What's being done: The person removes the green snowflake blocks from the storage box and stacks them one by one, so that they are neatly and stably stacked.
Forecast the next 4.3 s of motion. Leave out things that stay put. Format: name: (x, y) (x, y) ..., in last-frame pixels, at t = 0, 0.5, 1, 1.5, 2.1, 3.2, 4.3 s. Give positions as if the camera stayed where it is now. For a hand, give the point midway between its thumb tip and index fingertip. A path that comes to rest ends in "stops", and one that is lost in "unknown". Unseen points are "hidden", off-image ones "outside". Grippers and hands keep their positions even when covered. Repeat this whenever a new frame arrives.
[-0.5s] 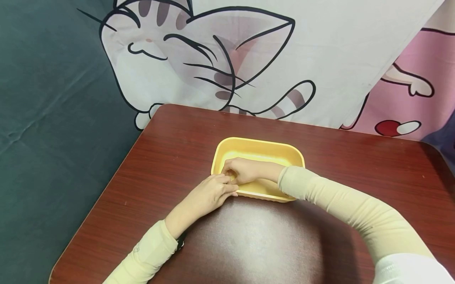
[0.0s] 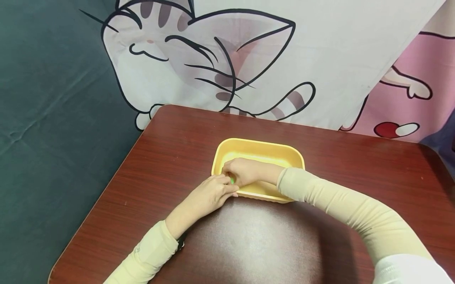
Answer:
green snowflake block: (232, 181) (230, 172) (246, 154) (280, 160) (318, 175) (316, 184) (316, 184)
right hand: (227, 183) (230, 174) (243, 156) (279, 162) (317, 178) (316, 187) (314, 188)

